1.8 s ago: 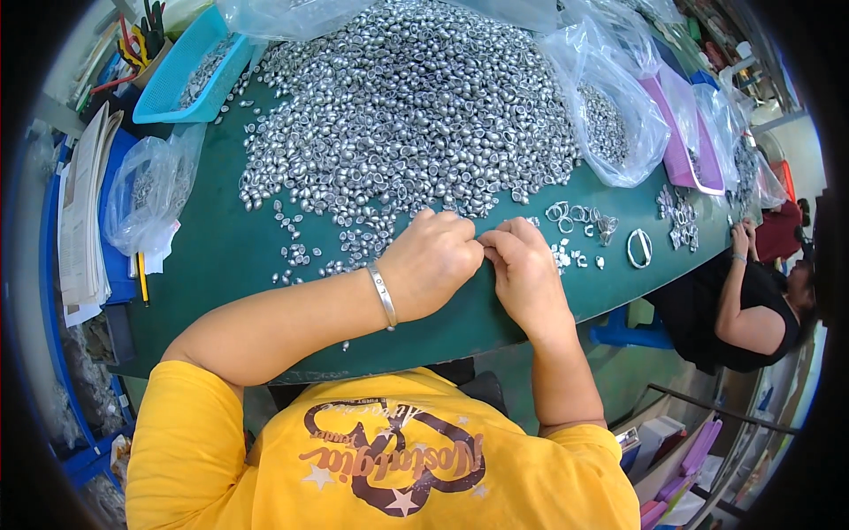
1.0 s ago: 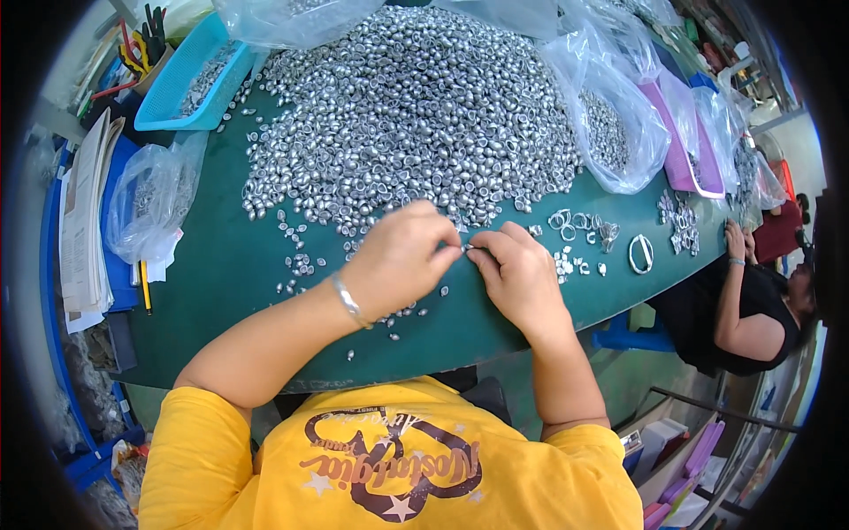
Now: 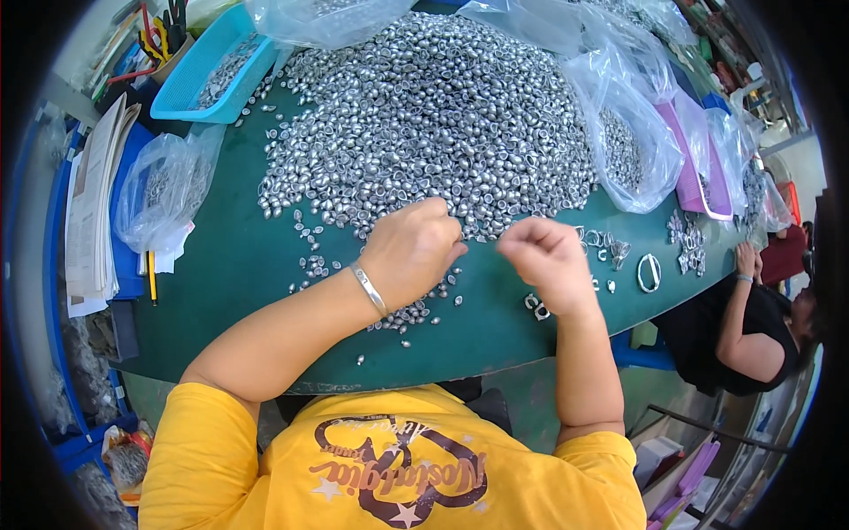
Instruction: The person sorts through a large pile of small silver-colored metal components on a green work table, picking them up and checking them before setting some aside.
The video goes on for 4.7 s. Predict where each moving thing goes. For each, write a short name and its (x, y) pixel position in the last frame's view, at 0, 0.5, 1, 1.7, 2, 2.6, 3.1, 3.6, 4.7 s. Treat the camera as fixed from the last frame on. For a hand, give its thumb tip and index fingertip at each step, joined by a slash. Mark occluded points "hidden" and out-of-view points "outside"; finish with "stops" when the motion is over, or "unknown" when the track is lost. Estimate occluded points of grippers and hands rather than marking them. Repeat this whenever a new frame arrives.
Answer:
handful of small silver metal shells: (423, 226) (415, 232) (409, 228) (402, 223) (399, 221) (398, 272) hidden hidden (394, 294)
handful of small silver metal shells: hidden hidden hidden hidden (516, 242) hidden hidden hidden (493, 316)
left hand: (458, 251)/(449, 243) (435, 220)/(433, 219) (458, 243)/(453, 235) (465, 233)/(462, 228) (428, 229)/(429, 229) (424, 250)/(426, 242) (434, 279)/(435, 273) (429, 294)/(430, 281) (428, 303)/(422, 307)
right hand: (504, 250)/(498, 248) (473, 241)/(481, 242) (480, 232)/(479, 230) (527, 210)/(525, 215) (491, 246)/(485, 247) (460, 284)/(460, 275) (467, 301)/(469, 291) (460, 292)/(462, 283) (497, 284)/(483, 291)

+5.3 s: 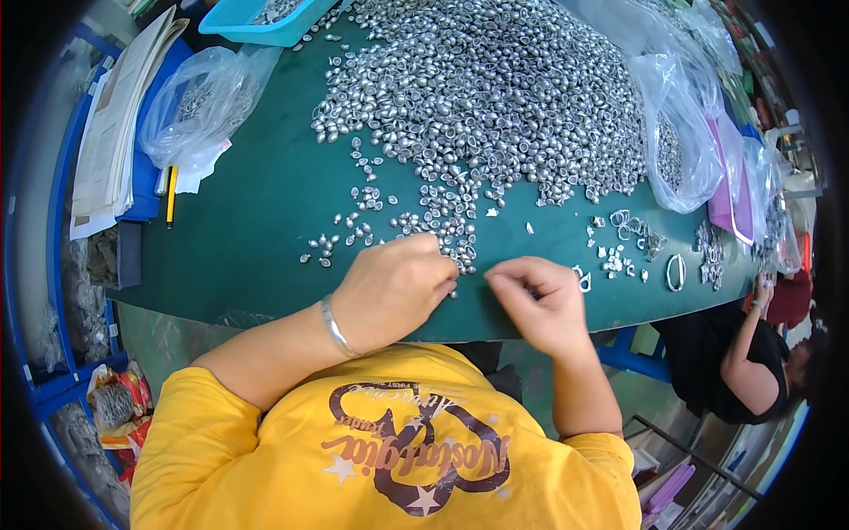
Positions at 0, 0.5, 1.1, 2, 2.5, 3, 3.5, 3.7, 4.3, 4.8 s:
handful of small silver metal shells: (420, 249) (396, 255) hidden hidden hidden (391, 255) (402, 240) (407, 234) (420, 218) (407, 196)
handful of small silver metal shells: (532, 290) (527, 284) (521, 276) (517, 256) (514, 245) (499, 272) (511, 255) (515, 249) hidden hidden
left hand: (452, 284)/(453, 276) (439, 272)/(438, 261) (441, 293)/(446, 279) (437, 273)/(435, 265) (388, 234)/(402, 226) (426, 269)/(423, 260) (445, 248)/(441, 238) (446, 240)/(443, 231) (437, 219)/(440, 212) (446, 198)/(440, 206)
right hand: (496, 279)/(495, 271) (512, 268)/(504, 273) (487, 273)/(482, 272) (459, 265)/(464, 265) (489, 233)/(478, 240) (470, 254)/(469, 249) (469, 244)/(469, 237) (483, 239)/(479, 237) (469, 248)/(464, 236) (466, 236)/(468, 228)

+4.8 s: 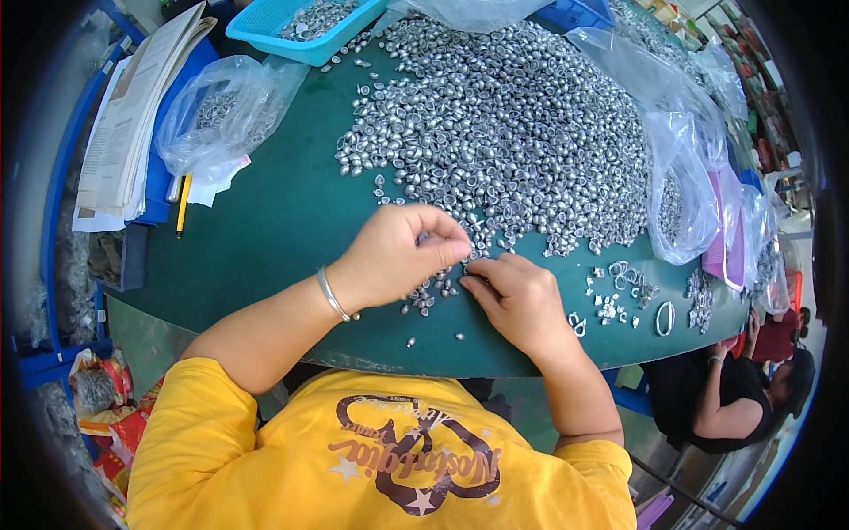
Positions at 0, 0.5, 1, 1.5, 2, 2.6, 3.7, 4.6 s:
handful of small silver metal shells: (424, 238) (421, 237) (416, 234) (408, 221) (400, 208) hidden (377, 205) (386, 216)
handful of small silver metal shells: hidden hidden (549, 276) hidden hidden (539, 259) (512, 228) (521, 239)
left hand: (461, 244)/(454, 250) (459, 267)/(461, 260) (435, 212)/(440, 206) (457, 250)/(456, 240) (417, 179)/(428, 185) (434, 235)/(429, 226) (408, 184)/(414, 182) (421, 230)/(421, 223)
right hand: (474, 279)/(477, 271) (479, 278)/(484, 271) (542, 253)/(537, 262) (513, 252)/(508, 256) (476, 254)/(480, 251) (527, 231)/(517, 230) (479, 229)/(471, 228) (505, 205)/(502, 217)

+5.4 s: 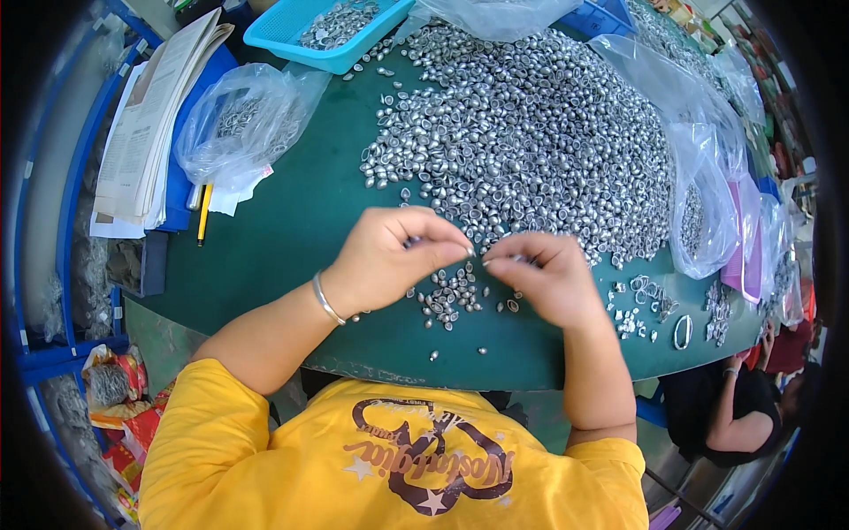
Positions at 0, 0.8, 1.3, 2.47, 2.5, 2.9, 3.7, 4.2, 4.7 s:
handful of small silver metal shells: (413, 242) hidden hidden hidden hidden (413, 273) (413, 262) (413, 256) (407, 253)
handful of small silver metal shells: (523, 258) (539, 258) (550, 258) (550, 281) (550, 282) (551, 296) (550, 325) (540, 315) hidden
left hand: (457, 248)/(460, 244) (456, 275)/(460, 268) (466, 266)/(470, 260) (467, 278)/(466, 278) (472, 275)/(470, 278) (446, 240)/(456, 249) (460, 288)/(454, 284) (442, 216)/(441, 241) (440, 268)/(442, 262)
right hand: (496, 261)/(494, 259) (484, 279)/(485, 275) (510, 268)/(508, 261) (517, 285)/(510, 283) (533, 282)/(523, 283) (485, 318)/(490, 311) (530, 304)/(526, 306) (526, 300)/(520, 299) (483, 287)/(478, 281)

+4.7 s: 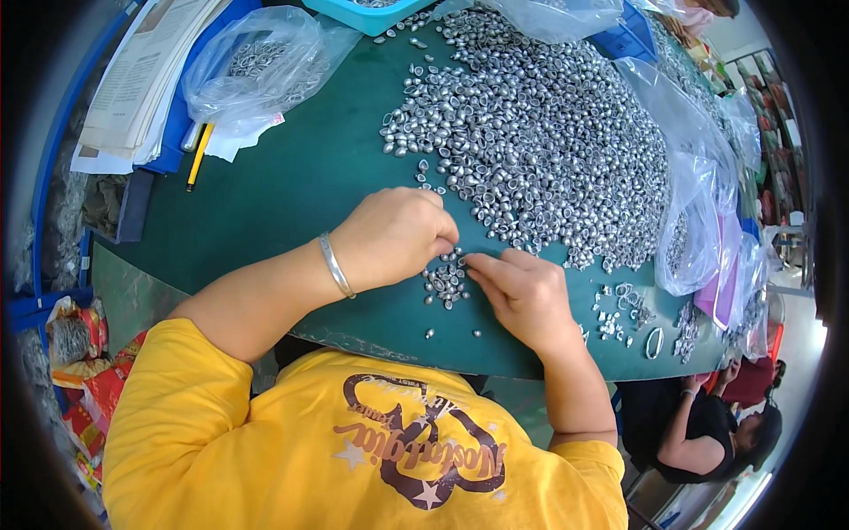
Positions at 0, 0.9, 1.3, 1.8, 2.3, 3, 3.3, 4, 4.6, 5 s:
handful of small silver metal shells: (424, 224) (415, 216) hidden hidden hidden (376, 172) hidden hidden (383, 156) (391, 155)
handful of small silver metal shells: hidden hidden hidden hidden hidden hidden (494, 215) (503, 212) (511, 209) (525, 220)
left hand: (444, 245)/(447, 240) (449, 196)/(451, 205) (424, 245)/(428, 235) (424, 247)/(431, 240) (432, 229)/(433, 219) (413, 180)/(410, 186) (412, 223)/(412, 212) (411, 222)/(414, 207) (421, 166)/(421, 163) (429, 163)/(428, 163)
right hand: (483, 271)/(480, 263) (469, 246)/(470, 237) (470, 244)/(465, 244) (445, 258)/(442, 249) (477, 219)/(482, 215) (440, 225)/(441, 219) (455, 210)/(450, 212) (446, 203)/(448, 199) (468, 200)/(467, 199) (496, 189)/(491, 189)

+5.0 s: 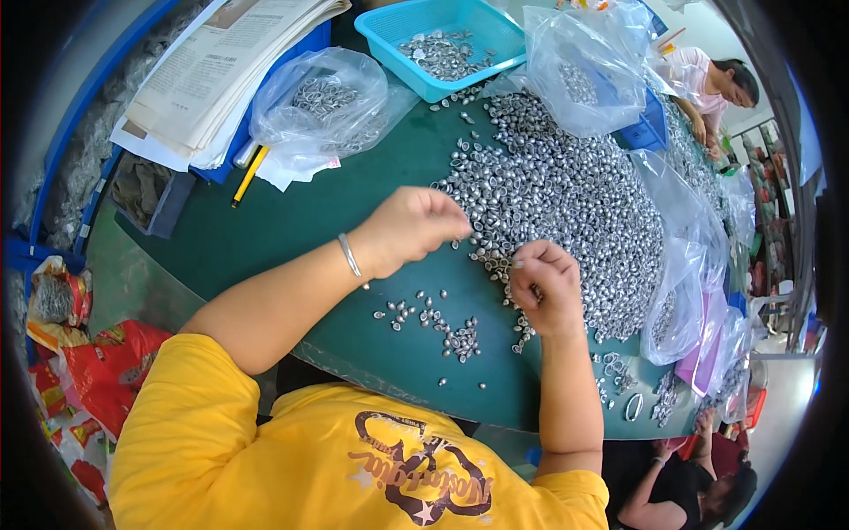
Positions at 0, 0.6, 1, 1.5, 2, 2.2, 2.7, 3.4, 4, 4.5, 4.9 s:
handful of small silver metal shells: (431, 219) (441, 219) (444, 229) (448, 240) (451, 252) (444, 246) (501, 275) (668, 319) hidden hidden hidden
handful of small silver metal shells: (537, 291) (551, 275) hidden hidden hidden hidden (492, 281) (668, 319) hidden hidden hidden
left hand: (462, 231)/(460, 231) (474, 230)/(467, 229) (476, 252)/(470, 248) (480, 262)/(471, 260) (483, 235)/(480, 249) (468, 208)/(470, 233) (525, 225)/(531, 239) (456, 234)/(474, 201) (455, 320)/(463, 316) (452, 295)/(456, 282) (459, 325)/(457, 320)
right hand: (517, 263)/(512, 262) (534, 249)/(528, 250) (492, 270)/(495, 266) (497, 283)/(498, 275) (504, 287)/(501, 278) (501, 282)/(496, 274) (517, 252)/(506, 241) (692, 315)/(681, 314) (490, 355)/(493, 346) (503, 353)/(497, 348) (479, 344)/(483, 341)

